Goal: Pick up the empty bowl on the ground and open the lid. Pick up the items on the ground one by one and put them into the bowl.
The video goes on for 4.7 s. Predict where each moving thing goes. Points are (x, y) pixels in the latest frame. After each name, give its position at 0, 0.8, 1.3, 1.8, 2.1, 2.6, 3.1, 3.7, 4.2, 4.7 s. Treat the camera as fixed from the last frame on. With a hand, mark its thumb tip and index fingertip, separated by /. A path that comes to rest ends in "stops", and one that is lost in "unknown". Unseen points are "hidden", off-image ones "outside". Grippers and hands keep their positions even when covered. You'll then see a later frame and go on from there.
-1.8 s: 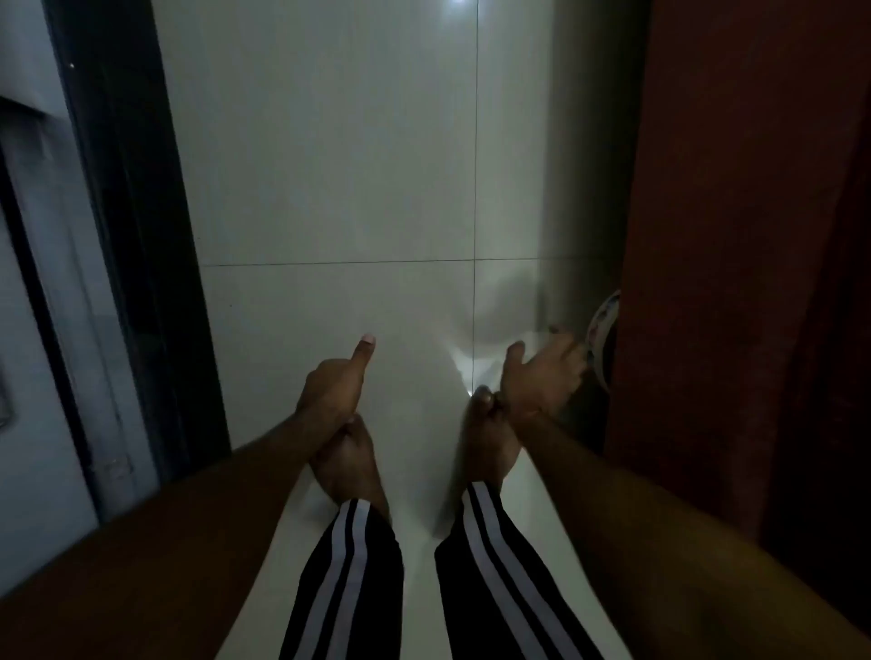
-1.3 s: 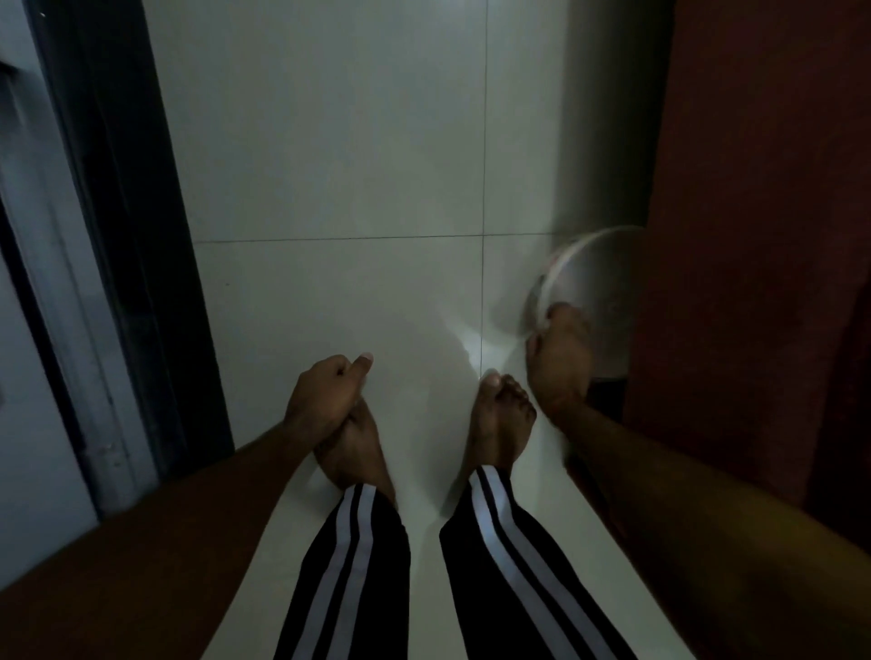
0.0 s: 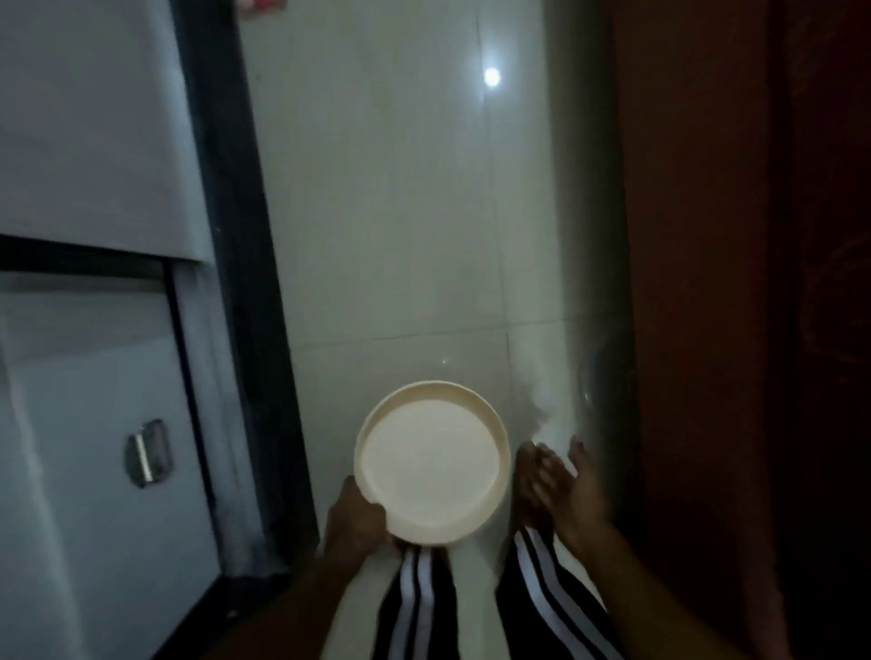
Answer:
cream round bowl: (433, 463) (411, 309) (334, 35) outside outside outside outside outside outside outside
left hand: (393, 493)/(384, 506) (363, 358)/(324, 351) (272, 123)/(253, 146) outside outside outside outside outside outside outside
right hand: (568, 439)/(544, 451) (502, 343)/(516, 303) outside/(457, 76) outside outside outside outside outside outside outside

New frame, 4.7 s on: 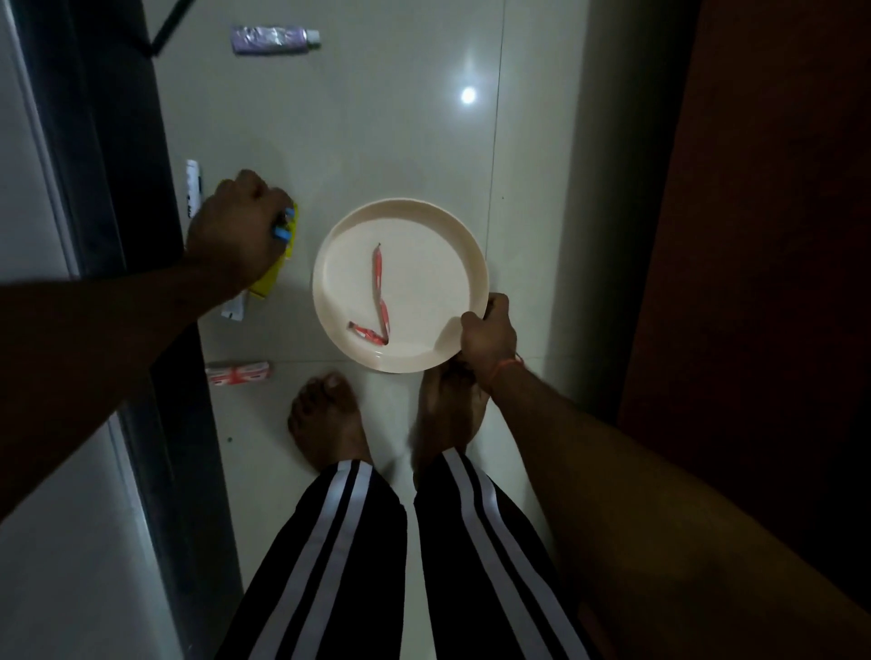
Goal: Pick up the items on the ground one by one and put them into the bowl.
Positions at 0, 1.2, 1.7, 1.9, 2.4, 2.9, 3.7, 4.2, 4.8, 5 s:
small blue stapler: (283, 225) (346, 268) stops
red and white packet: (238, 373) (238, 373) (335, 268) (370, 261) (348, 239) stops
small silver-white tube: (234, 308) (234, 308) (234, 308) (234, 308) (251, 279) (280, 232) (394, 240) stops
pair of yellow sachets: (274, 261) (274, 261) (274, 261) (274, 261) (274, 261) (274, 261) (274, 261) (254, 239) (408, 285) (418, 281)
left hand: (286, 232)/(275, 208) (318, 387)/(327, 402) (339, 282)/(324, 280) (376, 272)/(361, 265) (262, 259)/(252, 268) (301, 263)/(284, 256) (269, 232)/(250, 199) (256, 248)/(230, 252) (399, 295)/(387, 285) (398, 301)/(389, 283)
right hand: (469, 318)/(477, 304) (464, 324)/(473, 307) (460, 328)/(472, 311) (462, 328)/(473, 311) (448, 329)/(463, 312) (445, 332)/(462, 314) (449, 329)/(462, 312) (446, 327)/(463, 311) (450, 329)/(469, 315) (448, 329)/(468, 317)

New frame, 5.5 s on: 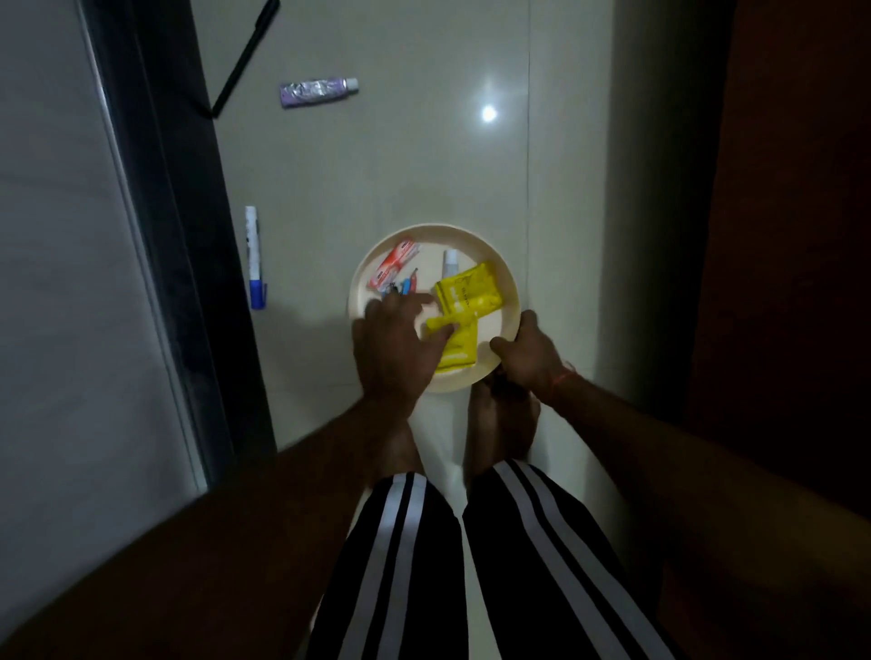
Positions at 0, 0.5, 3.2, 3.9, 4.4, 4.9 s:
cream round bowl: (434, 308) (435, 304) outside stops
white marker with blue cap: (255, 257) (255, 240) outside stops
crinkled lilac tube: (318, 91) (318, 91) (310, 145) outside outside outside
black pen: (246, 57) (246, 57) (246, 57) (246, 57) outside outside
left hand: (449, 323)/(425, 301) (357, 342)/(348, 344) (317, 188)/(308, 202) outside unknown
right hand: (494, 342)/(512, 332) (504, 333)/(515, 326) (503, 11)/(508, 43) (505, 17)/(509, 41) stops

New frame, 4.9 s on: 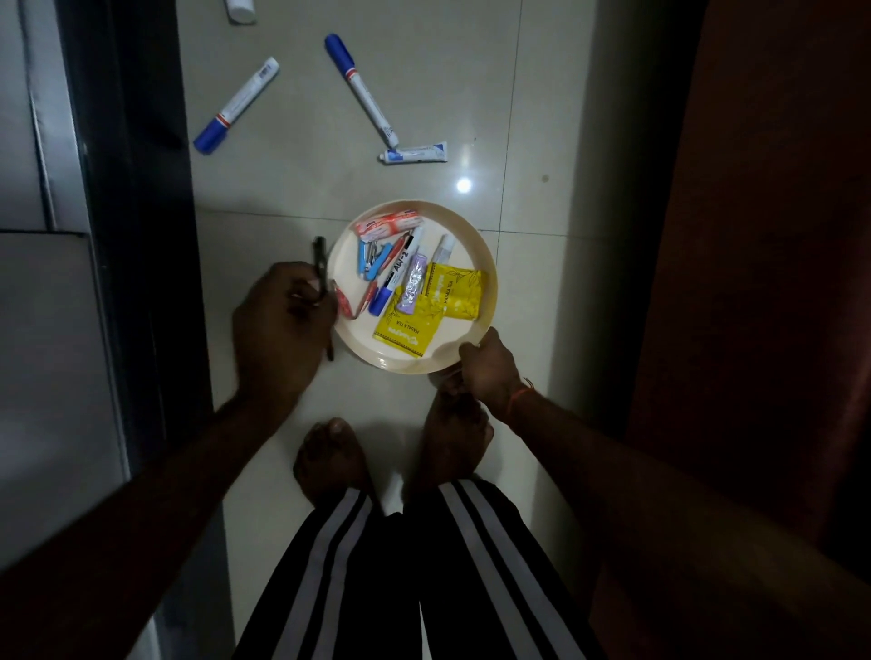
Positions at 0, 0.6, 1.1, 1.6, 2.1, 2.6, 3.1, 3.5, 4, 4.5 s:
cream round bowl: (412, 286) (415, 286) (457, 256) (510, 117) (498, 52) (495, 55) (495, 58) (493, 55) (489, 71) (486, 72)
black pen: (324, 297) (528, 93) stops
white marker with blue cap and red band: (362, 91) (362, 91) (362, 91) (362, 91) (352, 96) (444, 45) (486, 2) stops
small white and blue tube: (412, 155) (412, 155) (412, 155) (412, 155) (412, 155) (412, 155) (412, 155) (420, 167) (471, 130) (470, 127)
left hand: (344, 301)/(329, 288) (357, 299)/(357, 296) (232, 352)/(245, 341) (312, 245)/(317, 236) (348, 115)/(353, 101) (465, 44)/(440, 49) (406, 47)/(407, 39) (391, 185)/(389, 168) (454, 131)/(450, 114) (332, 49)/(335, 26)
right hand: (466, 348)/(473, 344) (463, 350)/(466, 348) (506, 333)/(500, 348) (529, 218)/(510, 226) (519, 164)/(503, 166) (520, 163)/(501, 159) (519, 161)/(504, 159) (514, 160)/(508, 159) (507, 161)/(499, 176) (508, 167)/(499, 178)

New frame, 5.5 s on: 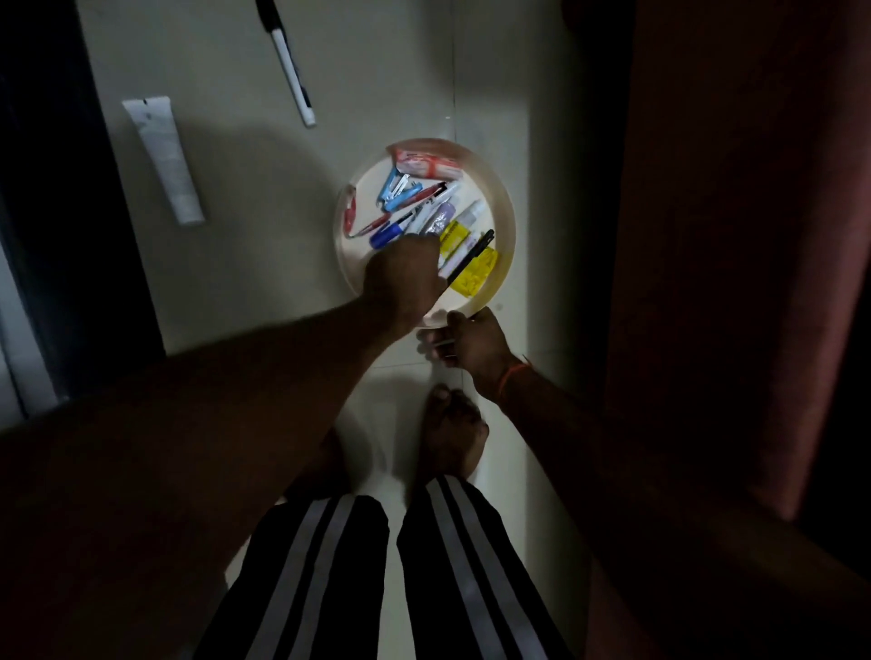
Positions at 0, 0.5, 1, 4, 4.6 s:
cream round bowl: (426, 230) (428, 234) (418, 235) (430, 103) (385, 133)
white marker with blue cap and red band: (455, 259) (447, 385) stops
large white tube: (166, 159) (321, 187) (466, 213) (428, 386) (428, 386)
single yellow sachet: outside outside outside (359, 142) (352, 389)
right hand: (452, 322)/(437, 322) (453, 321)/(435, 316) (460, 327)/(454, 311) (468, 161)/(471, 190) (484, 177)/(476, 159)

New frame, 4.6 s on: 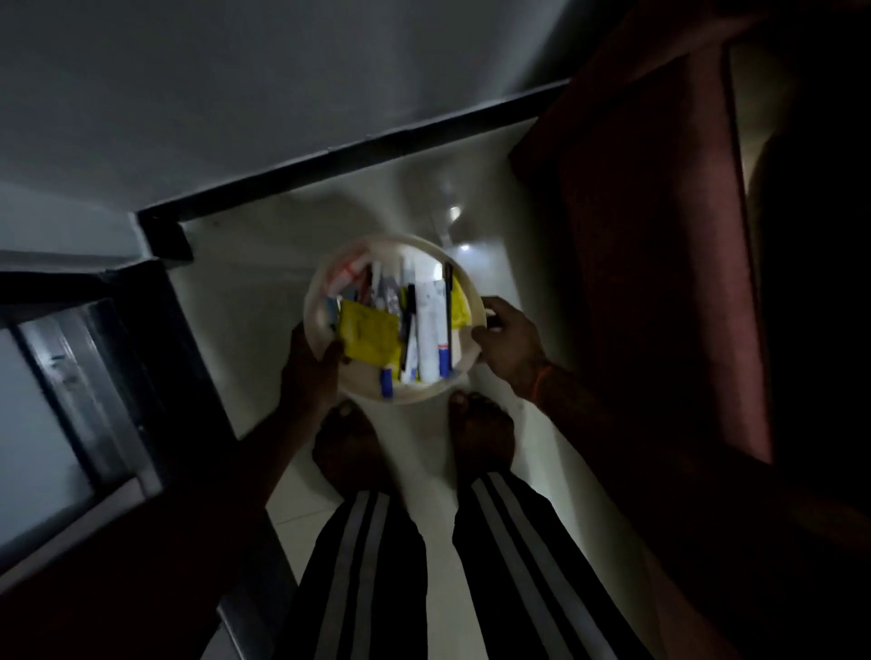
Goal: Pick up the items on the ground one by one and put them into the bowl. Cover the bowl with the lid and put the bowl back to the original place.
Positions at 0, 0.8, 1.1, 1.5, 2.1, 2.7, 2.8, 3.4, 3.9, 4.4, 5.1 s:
cream round bowl: (395, 317) (353, 565) outside outside outside outside outside outside outside outside outside
left hand: (342, 340)/(320, 322) (211, 636)/(273, 564) outside outside outside outside outside outside outside outside outside
right hand: (476, 335)/(468, 314) (466, 484)/(440, 471) (502, 623)/(469, 600) outside outside outside outside outside outside outside outside

